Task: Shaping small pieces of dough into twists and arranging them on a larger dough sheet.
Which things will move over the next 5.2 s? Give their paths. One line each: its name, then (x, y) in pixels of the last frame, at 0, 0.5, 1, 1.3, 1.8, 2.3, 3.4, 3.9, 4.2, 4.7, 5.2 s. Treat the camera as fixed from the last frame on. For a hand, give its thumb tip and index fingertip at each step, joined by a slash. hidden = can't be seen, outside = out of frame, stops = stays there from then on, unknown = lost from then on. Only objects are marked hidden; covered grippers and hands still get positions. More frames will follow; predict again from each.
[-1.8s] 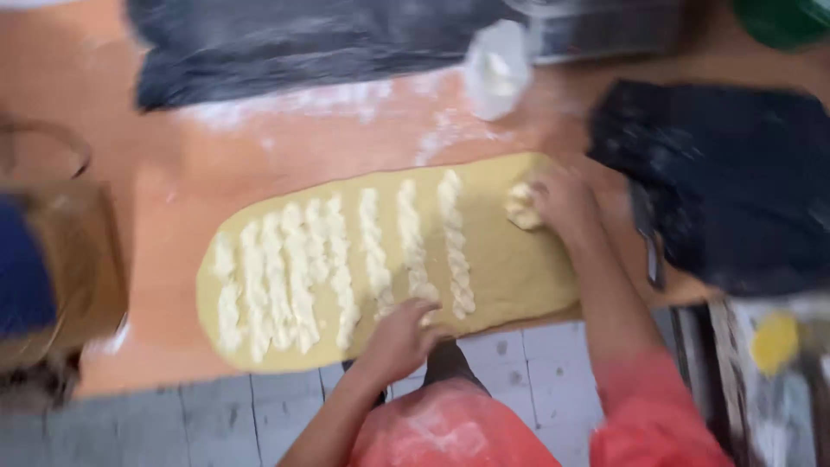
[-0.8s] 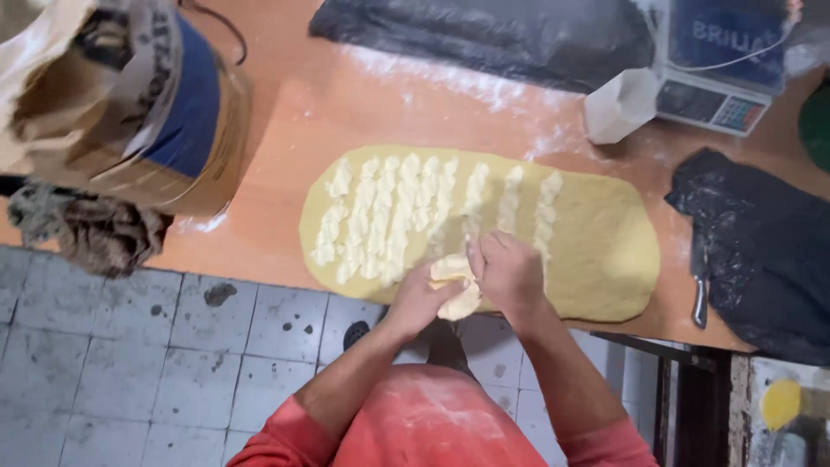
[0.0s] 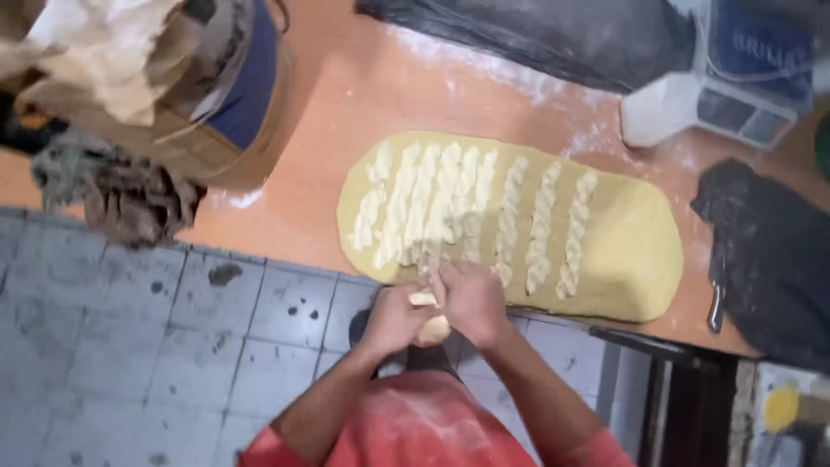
pale yellow lump of butter: (429, 318) (391, 310) (405, 309) (386, 319) (453, 283) (503, 233) (479, 271) (479, 287) (440, 285) (440, 307) (439, 318)
left hand: (435, 307)/(431, 280) (409, 306)/(398, 298) (413, 305)/(403, 298) (390, 317)/(382, 306) (458, 273)/(452, 265) (503, 218)/(490, 213) (482, 258)/(463, 247) (486, 277)/(470, 237) (444, 280)/(427, 256) (441, 292)/(442, 281) (455, 308)/(421, 266)
right hand: (442, 258)/(439, 260) (428, 287)/(449, 241) (536, 224)/(519, 232) (433, 301)/(447, 265) (602, 121)/(606, 110) (508, 192)/(513, 201) (552, 151)/(587, 112) (528, 224)/(532, 227) (484, 246)/(495, 214) (563, 217)/(549, 216) (465, 284)/(468, 278)

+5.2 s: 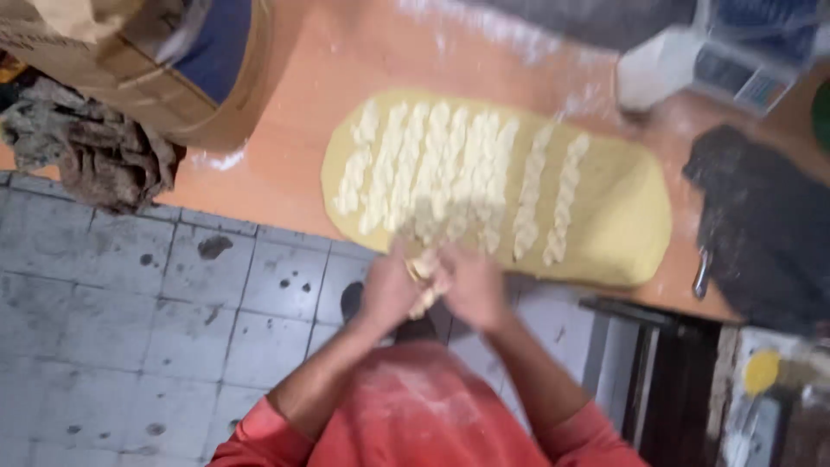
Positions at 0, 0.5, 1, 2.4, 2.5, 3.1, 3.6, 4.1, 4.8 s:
pale yellow lump of butter: (424, 280) (420, 279) (427, 276) (532, 206) (521, 199) (541, 198) (499, 200) (513, 194) (500, 209)
left hand: (440, 271)/(407, 230) (427, 286)/(412, 250) (426, 268)/(426, 252) (533, 205)/(516, 193) (523, 197)/(512, 185) (537, 200)/(523, 189) (507, 205)/(494, 199) (518, 190)/(498, 182) (507, 208)/(483, 190)
right hand: (450, 247)/(454, 241) (455, 249)/(479, 212) (563, 202)/(557, 199) (589, 140)/(584, 149) (668, 82)/(648, 90) (572, 168)/(569, 171) (544, 173)/(549, 165) (659, 95)/(676, 62) (609, 158)/(618, 148)

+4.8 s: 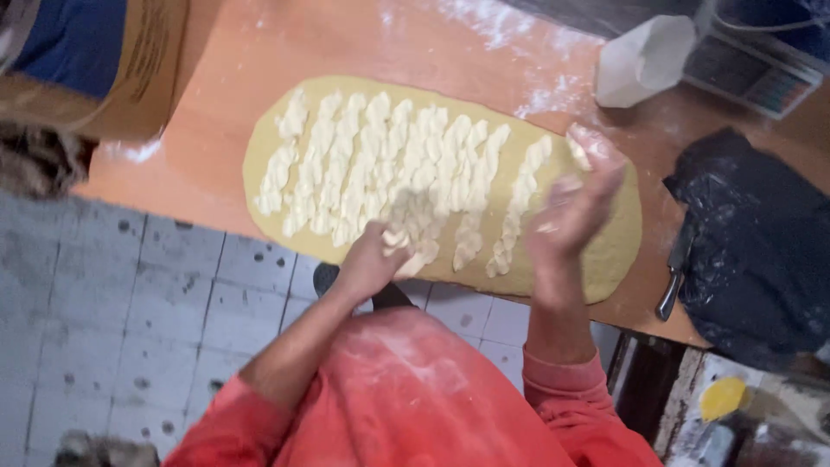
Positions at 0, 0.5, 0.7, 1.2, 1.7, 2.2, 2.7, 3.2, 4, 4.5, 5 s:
pale yellow lump of butter: (403, 249) (432, 296) (403, 285) (387, 340) (334, 332) (422, 333) (442, 324) (468, 283) (492, 255) (448, 262) (463, 271)
left hand: (408, 249)/(387, 227) (438, 296)/(438, 278) (405, 279)/(404, 256) (394, 345)/(391, 319) (335, 331)/(338, 285) (430, 331)/(400, 275) (418, 314)/(423, 282) (469, 291)/(472, 280) (498, 254)/(485, 263) (451, 267)/(439, 266) (470, 276)/(454, 265)
right hand: (505, 206)/(519, 193) (434, 259)/(442, 271) (498, 248)/(493, 251) (401, 315)/(402, 310) (456, 275)/(499, 244) (430, 316)/(433, 320) (475, 314)/(476, 317) (488, 248)/(480, 252) (516, 226)/(517, 229) (506, 240)/(513, 224) (542, 185)/(577, 147)

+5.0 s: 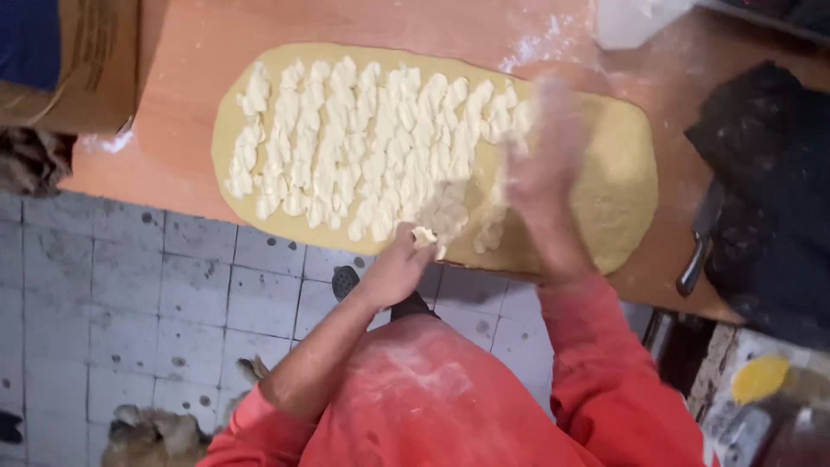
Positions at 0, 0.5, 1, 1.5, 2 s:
pale yellow lump of butter: (427, 240) (458, 264) (435, 251) (426, 284) (571, 208)
left hand: (432, 245)/(419, 235) (459, 270)/(461, 271) (425, 260)/(438, 265) (426, 288)/(413, 291) (450, 308)/(432, 283)
right hand: (506, 136)/(545, 87) (478, 223)/(480, 222) (448, 243)/(460, 246) (442, 265)/(468, 216) (555, 221)/(567, 215)

